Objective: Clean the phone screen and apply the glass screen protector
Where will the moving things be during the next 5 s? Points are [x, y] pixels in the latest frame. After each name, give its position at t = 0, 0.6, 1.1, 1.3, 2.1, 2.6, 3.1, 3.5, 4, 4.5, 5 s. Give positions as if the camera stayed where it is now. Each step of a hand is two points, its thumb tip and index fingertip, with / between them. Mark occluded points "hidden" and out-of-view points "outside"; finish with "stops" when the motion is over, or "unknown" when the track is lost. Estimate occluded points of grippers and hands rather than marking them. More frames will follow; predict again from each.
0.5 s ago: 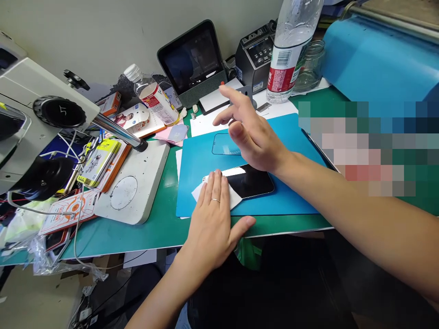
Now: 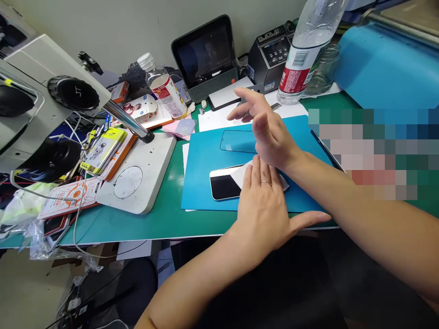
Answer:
white cleaning wipe: [259, 179] [260, 188] [255, 184] [227, 186] [246, 178] [225, 173] [238, 187] [219, 178] [227, 187] [220, 199] [223, 195]
left hand: [329, 218]/[271, 161] [289, 213]/[270, 180] [279, 209]/[257, 173] [250, 206]/[232, 174] [212, 200]/[212, 171] [199, 196]/[189, 164] [192, 197]/[196, 166] [193, 198]/[198, 167] [191, 198]/[198, 165] [195, 191]/[195, 164] [200, 197]/[206, 174]
right hand: [260, 116]/[231, 89] [262, 112]/[233, 89] [231, 123]/[227, 140] [229, 130]/[228, 146] [229, 208]/[237, 171] [195, 208]/[218, 167] [222, 234]/[228, 191] [202, 213]/[210, 173] [213, 227]/[219, 185] [214, 242]/[211, 202] [216, 239]/[215, 196]

